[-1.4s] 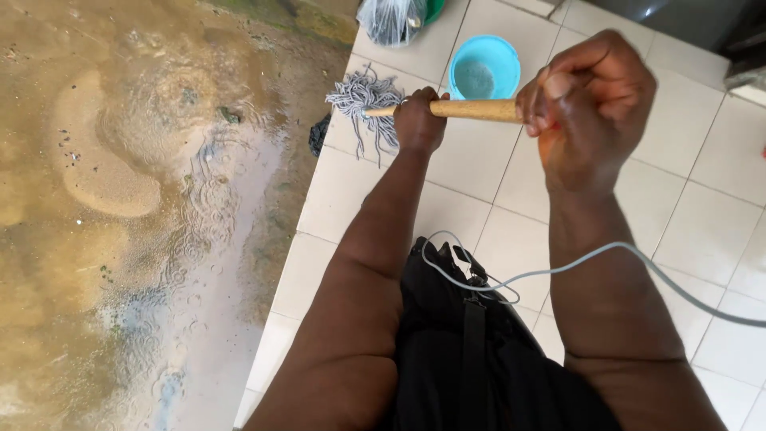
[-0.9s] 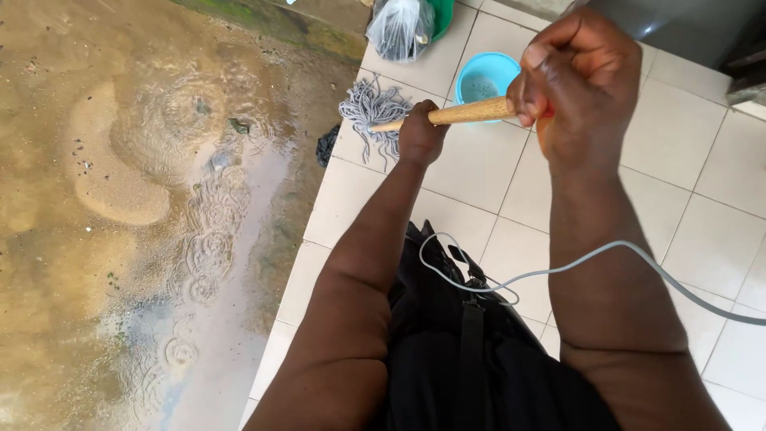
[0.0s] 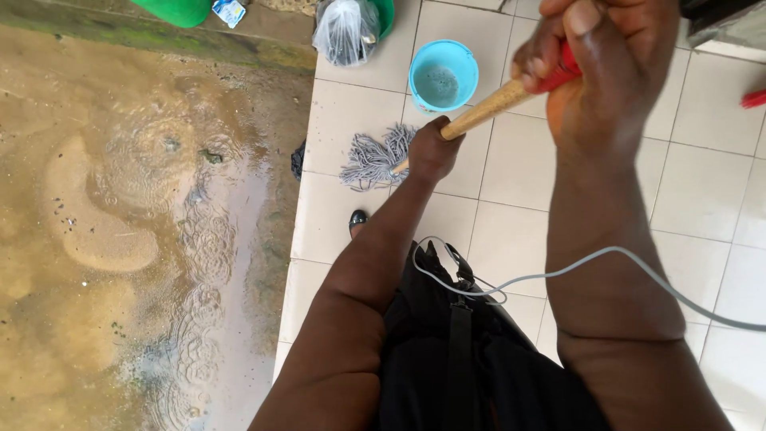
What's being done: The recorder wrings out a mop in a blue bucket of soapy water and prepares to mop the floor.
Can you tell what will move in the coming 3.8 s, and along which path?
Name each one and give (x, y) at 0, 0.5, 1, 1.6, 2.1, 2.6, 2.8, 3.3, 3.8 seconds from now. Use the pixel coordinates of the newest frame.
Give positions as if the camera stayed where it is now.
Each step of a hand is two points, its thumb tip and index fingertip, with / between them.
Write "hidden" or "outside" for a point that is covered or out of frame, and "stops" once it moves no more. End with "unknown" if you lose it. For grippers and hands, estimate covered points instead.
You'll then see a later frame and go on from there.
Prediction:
string mop with wooden handle and red cap: (457, 128) (447, 159) (462, 175) (518, 204) (679, 193) (744, 103) (721, 53) outside outside
left hand: (465, 129)/(453, 136) (451, 160)/(443, 158) (450, 176)/(440, 160) (485, 196)/(482, 184) (568, 137)/(576, 118) (632, 42)/(625, 22) (612, 26)/(605, 5) (565, 32)/(551, 24) (556, 20)/(537, 25)
right hand: (571, 2)/(552, 33) (443, 140)/(449, 137) (458, 175)/(468, 181) (561, 249)/(581, 260) unknown

